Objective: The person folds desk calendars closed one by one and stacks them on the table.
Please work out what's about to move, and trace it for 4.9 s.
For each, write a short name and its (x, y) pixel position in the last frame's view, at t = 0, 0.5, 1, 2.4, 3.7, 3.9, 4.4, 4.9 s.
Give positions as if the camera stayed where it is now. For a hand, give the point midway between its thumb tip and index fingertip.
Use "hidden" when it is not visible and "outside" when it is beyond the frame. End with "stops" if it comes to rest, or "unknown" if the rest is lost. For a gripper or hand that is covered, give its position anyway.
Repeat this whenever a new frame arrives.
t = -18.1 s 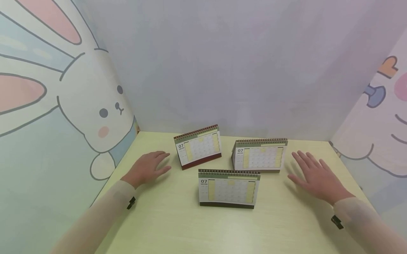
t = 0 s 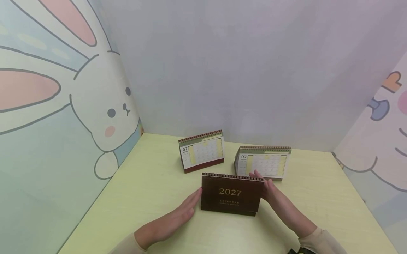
dark brown desk calendar: (231, 195) (231, 194) hidden (231, 195) (232, 185) stops
left hand: (198, 199) (197, 198) (198, 187) (210, 188) (209, 182) stops

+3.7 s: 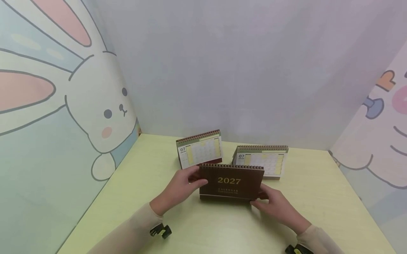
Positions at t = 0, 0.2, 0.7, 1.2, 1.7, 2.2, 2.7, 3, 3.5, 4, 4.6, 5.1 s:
dark brown desk calendar: (230, 184) (230, 184) (229, 184) (229, 185) (229, 184) (228, 184) (228, 185) (229, 187) (230, 189) (233, 191) (233, 194) (233, 198)
right hand: (249, 197) (249, 197) (250, 197) (249, 199) (249, 198) (253, 202) (257, 206) (257, 208) (258, 210) (259, 214) (260, 216) (260, 218)

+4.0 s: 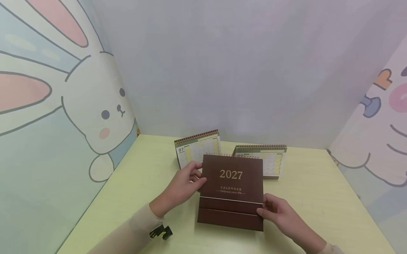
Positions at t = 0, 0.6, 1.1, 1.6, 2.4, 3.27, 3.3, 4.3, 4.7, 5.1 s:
dark brown desk calendar: (231, 191) (232, 194) (232, 198) (231, 201) (232, 206) (231, 208) (231, 208) (232, 210) stops
left hand: (205, 175) (205, 179) (207, 182) (207, 185) (208, 191) (207, 195) (207, 195) (208, 197) stops
right hand: (258, 214) (259, 215) (259, 218) (258, 219) (257, 222) stops

